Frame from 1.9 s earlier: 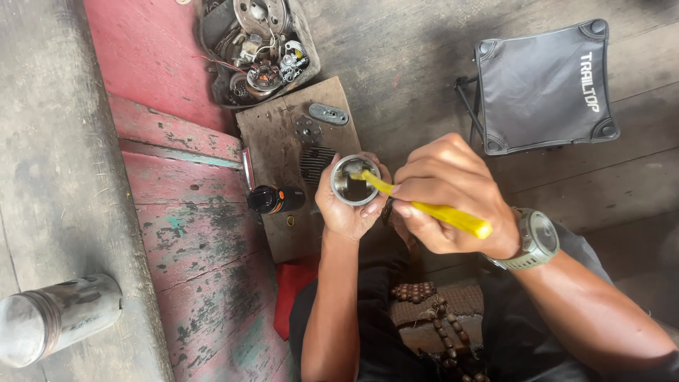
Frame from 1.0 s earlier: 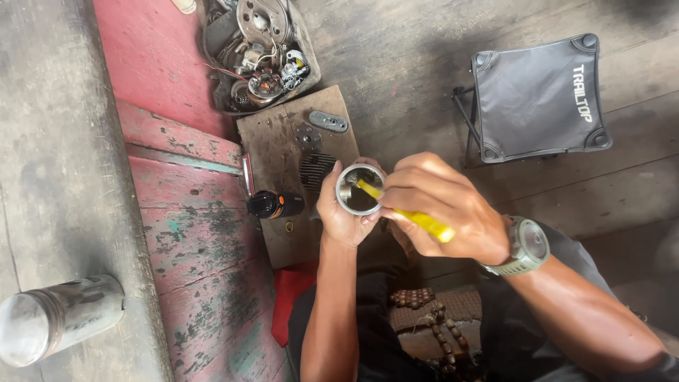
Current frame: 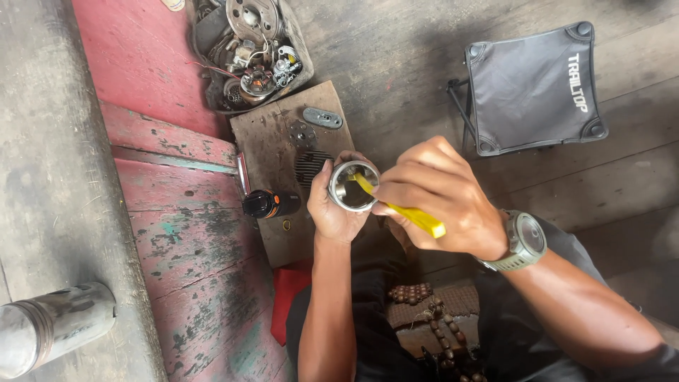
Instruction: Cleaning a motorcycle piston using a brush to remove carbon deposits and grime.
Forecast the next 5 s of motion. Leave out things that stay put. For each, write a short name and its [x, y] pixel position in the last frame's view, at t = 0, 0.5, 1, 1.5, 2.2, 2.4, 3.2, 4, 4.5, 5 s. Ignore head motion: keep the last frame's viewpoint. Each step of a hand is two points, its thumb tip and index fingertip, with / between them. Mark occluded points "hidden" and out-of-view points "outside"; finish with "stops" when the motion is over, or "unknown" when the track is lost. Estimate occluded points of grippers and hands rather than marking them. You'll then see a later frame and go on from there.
silver metal piston: [353, 185] [352, 175] [348, 174] [349, 173] [346, 170] [345, 168] [349, 169] [342, 170] stops
yellow wire brush: [395, 203] [392, 207] [445, 182] [438, 186] [441, 192] [440, 193] [391, 189] [388, 192] [389, 194] [383, 200]
left hand: [324, 162]/[358, 159] [321, 158]/[351, 154] [316, 160]/[342, 147] [318, 164]/[339, 136] [319, 175]/[328, 127] [318, 175]/[326, 126] [321, 168]/[328, 141] [311, 167]/[317, 146] [314, 167]/[320, 145] [310, 167]/[317, 140]
right hand: [382, 200]/[376, 200] [372, 204]/[372, 200] [431, 179]/[424, 167] [422, 184]/[416, 177] [421, 186]/[430, 180] [423, 185]/[429, 183] [374, 186]/[378, 189] [371, 185]/[377, 195] [370, 186]/[381, 194] [364, 195]/[372, 206]

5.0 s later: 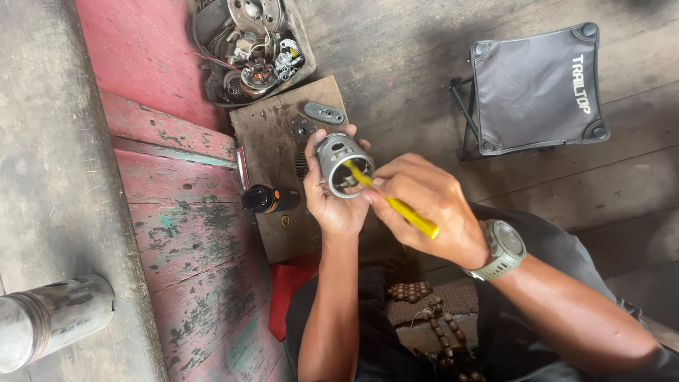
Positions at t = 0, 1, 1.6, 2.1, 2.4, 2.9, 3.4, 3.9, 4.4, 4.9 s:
yellow wire brush: [387, 197] [391, 198] [390, 193] [387, 198] [387, 202] [383, 209] [381, 211] [379, 211] [387, 204] [389, 200]
right hand: [368, 192]/[376, 203] [372, 192]/[382, 199] [372, 189]/[382, 194] [372, 193]/[380, 200] [368, 198]/[376, 202] [366, 207]/[368, 209] [363, 208]/[365, 208] [361, 208]/[367, 209] [370, 200]/[376, 202] [370, 197]/[379, 195]

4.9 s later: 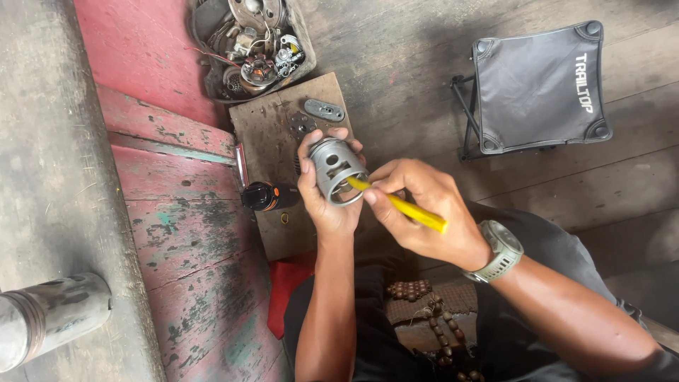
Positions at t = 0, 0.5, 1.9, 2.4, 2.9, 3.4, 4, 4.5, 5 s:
right hand: [372, 196]/[380, 194] [370, 198]/[381, 201] [380, 184]/[386, 184] [377, 186]/[381, 188] [376, 190]/[382, 192] stops

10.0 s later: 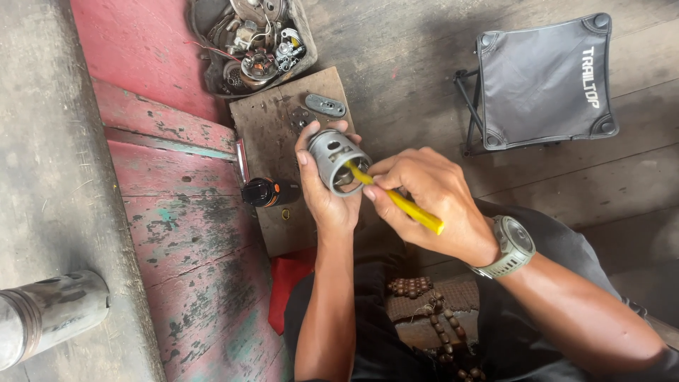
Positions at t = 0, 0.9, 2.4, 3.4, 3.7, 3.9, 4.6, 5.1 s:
yellow wire brush: [390, 194] [388, 182] [393, 186] [410, 161] [405, 173] [404, 171] [395, 183] [392, 185]
left hand: [301, 156]/[315, 124] [300, 156]/[319, 124] [307, 160]/[318, 130] [317, 160]/[325, 128] [323, 161]/[331, 131] [318, 163]/[325, 132] [312, 165]/[320, 135] [310, 163]/[321, 135]
right hand: [370, 188]/[381, 191] [371, 180]/[373, 180] [376, 183]/[376, 181] [385, 168]/[397, 154] [380, 176]/[391, 168] [380, 174]/[389, 168] [371, 186]/[382, 185] [370, 193]/[381, 185]

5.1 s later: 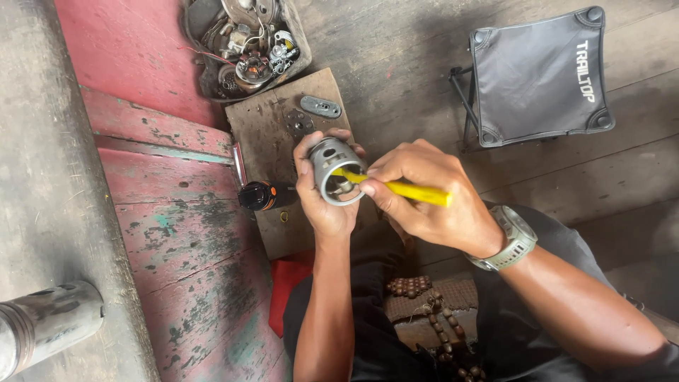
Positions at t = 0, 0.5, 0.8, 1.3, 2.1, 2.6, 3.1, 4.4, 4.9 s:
silver metal piston: [336, 170] [341, 168] [320, 167] [323, 165] [333, 165] [330, 167] [333, 172] [336, 159] [330, 152]
yellow wire brush: [387, 185] [382, 194] [402, 185] [406, 202] [382, 185] [382, 178] [380, 178] [380, 172] [431, 154]
left hand: [306, 164]/[318, 136] [311, 162]/[323, 135] [289, 160]/[301, 131] [291, 160]/[303, 128] [306, 166]/[309, 129] [300, 168]/[304, 129] [303, 173]/[317, 130] [294, 157]/[314, 136] [299, 157]/[320, 135]
right hand: [366, 194]/[377, 186] [359, 198]/[368, 192] [391, 184]/[406, 182] [384, 199]/[403, 195] [361, 197]/[370, 182] [360, 190]/[371, 179] [363, 192]/[374, 182] [366, 185]/[370, 174] [407, 164]/[422, 152]

